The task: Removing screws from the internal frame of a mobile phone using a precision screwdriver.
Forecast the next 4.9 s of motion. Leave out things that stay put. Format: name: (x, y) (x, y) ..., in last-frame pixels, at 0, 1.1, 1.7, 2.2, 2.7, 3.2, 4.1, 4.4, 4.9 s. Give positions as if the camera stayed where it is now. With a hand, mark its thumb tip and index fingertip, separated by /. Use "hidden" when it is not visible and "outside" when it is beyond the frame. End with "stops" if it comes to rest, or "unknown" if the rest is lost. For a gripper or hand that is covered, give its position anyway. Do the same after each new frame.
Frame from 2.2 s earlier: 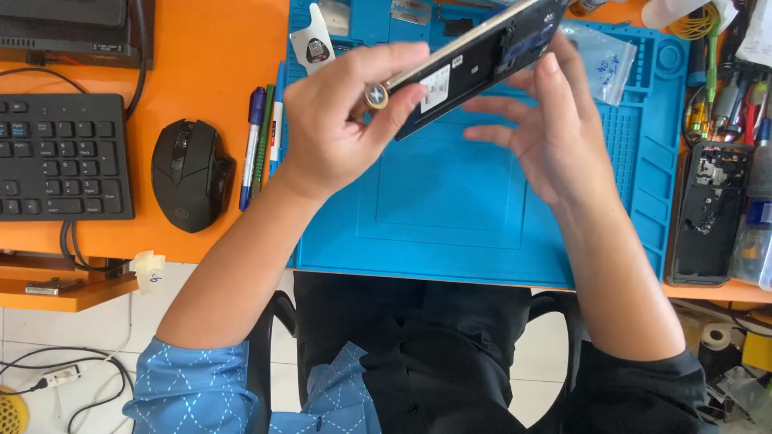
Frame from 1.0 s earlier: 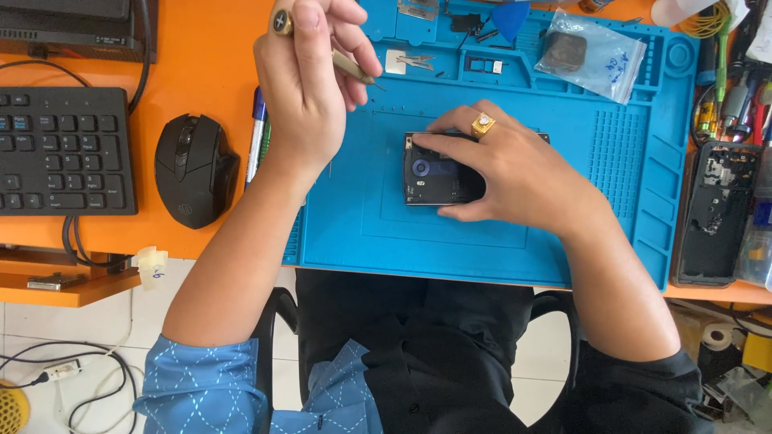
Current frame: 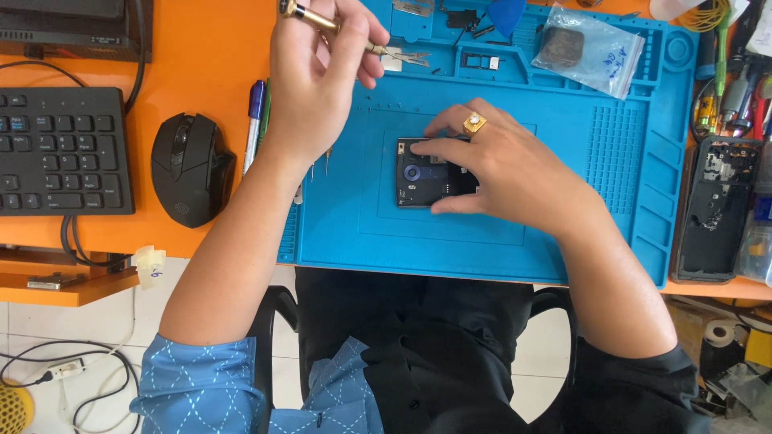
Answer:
gold precision screwdriver: (349, 33) (369, 26) (376, 30) (374, 28) (395, 49) (404, 57) (413, 65) stops
left hand: (361, 18)/(379, 33) (391, 40)/(382, 19) (398, 46)/(388, 23) (390, 36)/(383, 15) (417, 63)/(406, 49) (417, 68)/(417, 47) (431, 80)/(427, 58) stops
right hand: (433, 213)/(415, 148) (467, 107)/(458, 106) (471, 104)/(462, 103) (474, 101)/(464, 101) (475, 100)/(465, 99) (440, 120)/(444, 97) (439, 120)/(446, 115) stops

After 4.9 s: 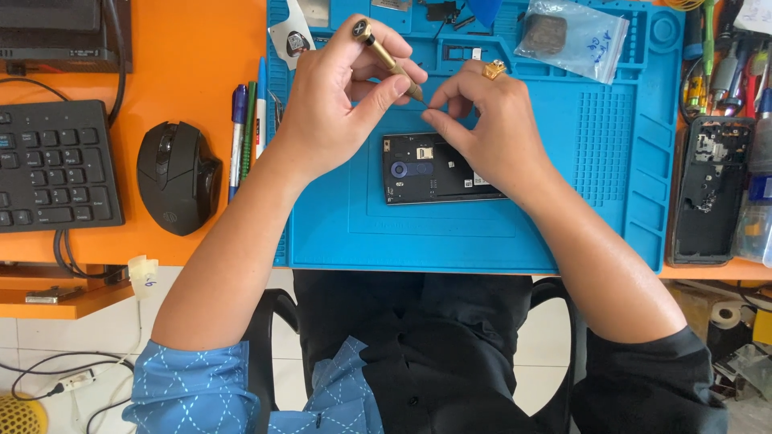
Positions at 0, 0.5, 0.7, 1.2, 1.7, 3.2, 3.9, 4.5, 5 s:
gold precision screwdriver: (392, 66) (395, 68) (409, 81) (431, 105) (444, 121) (443, 118) (444, 123) (380, 50) (370, 51)
left hand: (411, 79)/(404, 57) (413, 84)/(407, 58) (423, 101)/(410, 23) (437, 132)/(444, 67) (458, 144)/(471, 103) (458, 144)/(470, 101) (449, 132)/(476, 104) (391, 55)/(377, 26) (379, 44)/(363, 22)
right hand: (423, 115)/(436, 110) (424, 126)/(429, 103) (438, 142)/(431, 131) (444, 141)/(446, 133) (450, 140)/(448, 126) (452, 140)/(438, 126) (444, 137)/(459, 132) (437, 140)/(423, 132) (435, 124)/(428, 117)

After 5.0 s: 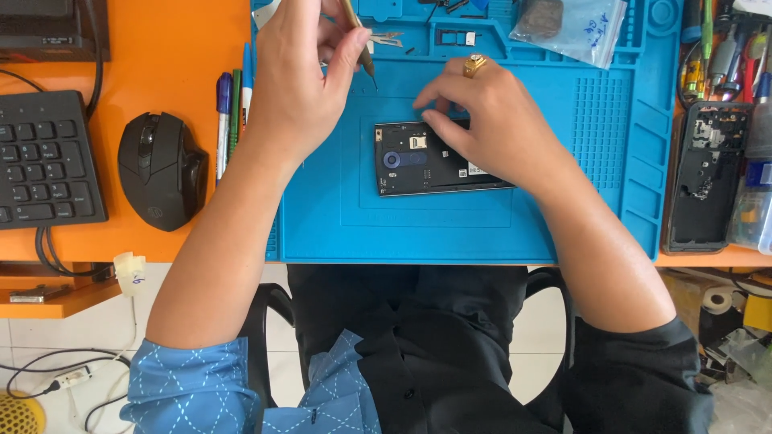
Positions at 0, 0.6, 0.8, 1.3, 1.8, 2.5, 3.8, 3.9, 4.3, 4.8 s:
gold precision screwdriver: (358, 35) (383, 45) (382, 43) (387, 51) (389, 75) (388, 84) (398, 100) (401, 90) (396, 96) (394, 95)
left hand: (367, 27)/(350, 4) (388, 43)/(376, 22) (390, 44)/(377, 18) (390, 53)/(382, 8) (394, 68)/(402, 29) (406, 79)/(409, 54) (406, 83)/(437, 78) (418, 96)/(434, 76) (403, 80)/(433, 61) (418, 83)/(431, 59)
right hand: (427, 112)/(420, 105) (412, 109)/(417, 103) (416, 105)/(419, 103) (415, 107)/(419, 103) (406, 179)/(403, 120) (407, 192)/(398, 119) (407, 177)/(396, 130) (406, 175)/(396, 129) stops

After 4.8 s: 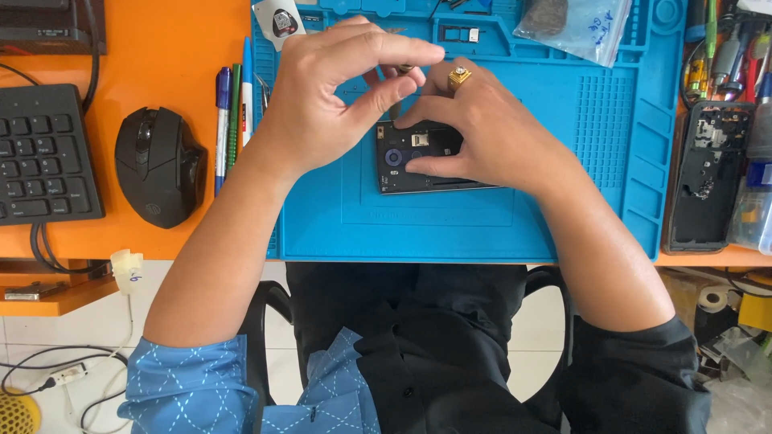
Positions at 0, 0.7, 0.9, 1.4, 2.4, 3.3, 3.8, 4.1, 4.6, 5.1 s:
gold precision screwdriver: (398, 92) (329, 32) (336, 25) (341, 28) (388, 56) (388, 59) (389, 58) (389, 60) (374, 54) (366, 55)
left hand: (422, 80)/(436, 55) outside outside outside (374, 36)/(376, 9) (377, 38)/(383, 12) (376, 40)/(381, 14) (376, 42)/(381, 14) (367, 36)/(373, 9) (366, 37)/(349, 13)
right hand: (408, 168)/(403, 126) (407, 148)/(401, 119) (416, 115)/(413, 98) (419, 105)/(414, 92) (417, 108)/(423, 106) (427, 107)/(427, 102) (427, 106)/(427, 101) (424, 104)/(428, 101) (411, 185)/(417, 107) (415, 184)/(410, 95)

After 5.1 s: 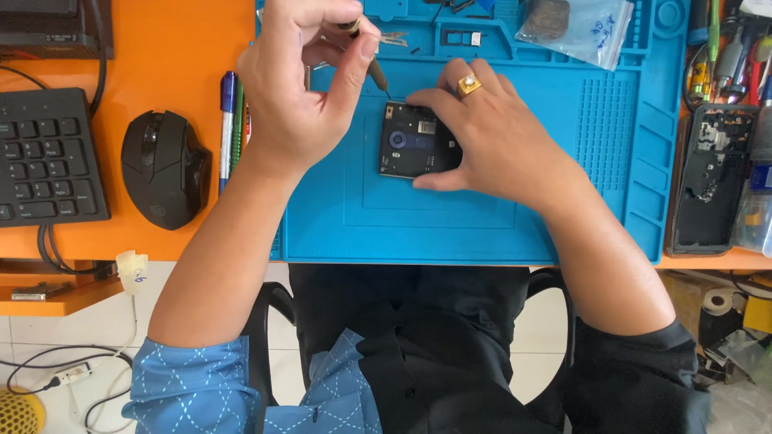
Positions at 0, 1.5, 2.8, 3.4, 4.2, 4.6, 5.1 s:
gold precision screwdriver: (369, 59) (397, 75) (352, 32) (381, 55) (382, 56) (383, 57) (385, 62)
left hand: (369, 41)/(352, 18) (415, 60)/(403, 55) (375, 34)/(360, 27) (400, 53)/(386, 5) (403, 54)/outside (404, 55)/(393, 4) (404, 59)/(397, 7)
right hand: (417, 186)/(413, 98) (417, 186)/(410, 97) (413, 179)/(409, 99) (415, 115)/(420, 106) (422, 113)/(423, 113) stops

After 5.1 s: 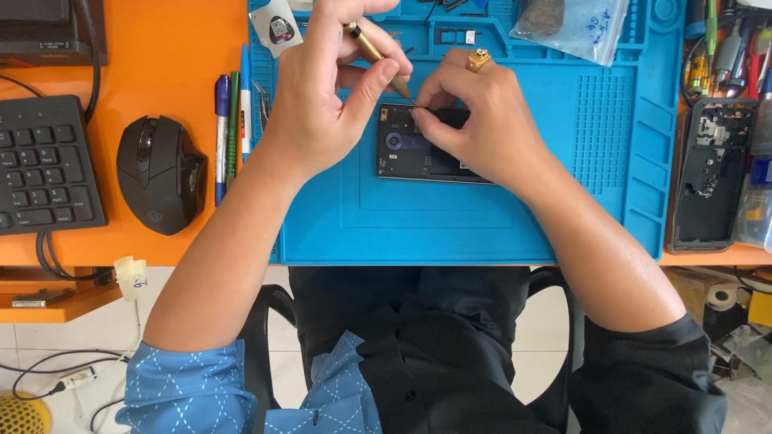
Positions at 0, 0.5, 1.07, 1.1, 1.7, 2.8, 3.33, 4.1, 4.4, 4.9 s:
gold precision screwdriver: (379, 61) (391, 83) (411, 101) (411, 97) (416, 103) (411, 99) (370, 39) (346, 34) (373, 45) (371, 44)
left hand: (397, 58)/(389, 6) (410, 89)/(421, 35) (423, 97)/(446, 67) (421, 95)/(443, 60) (425, 105)/(443, 90) (436, 120)/(444, 90) (388, 54)/(379, 3) (361, 26)/(350, 17) (399, 56)/outside (397, 52)/outside
right hand: (418, 110)/(421, 110) (421, 121)/(411, 106) (423, 116)/(421, 105) (425, 118)/(422, 105) (419, 112)/(430, 114) (428, 118)/(412, 108) (418, 119)/(408, 102) (417, 108)/(410, 94) (402, 124)/(413, 105) (405, 114)/(416, 116)

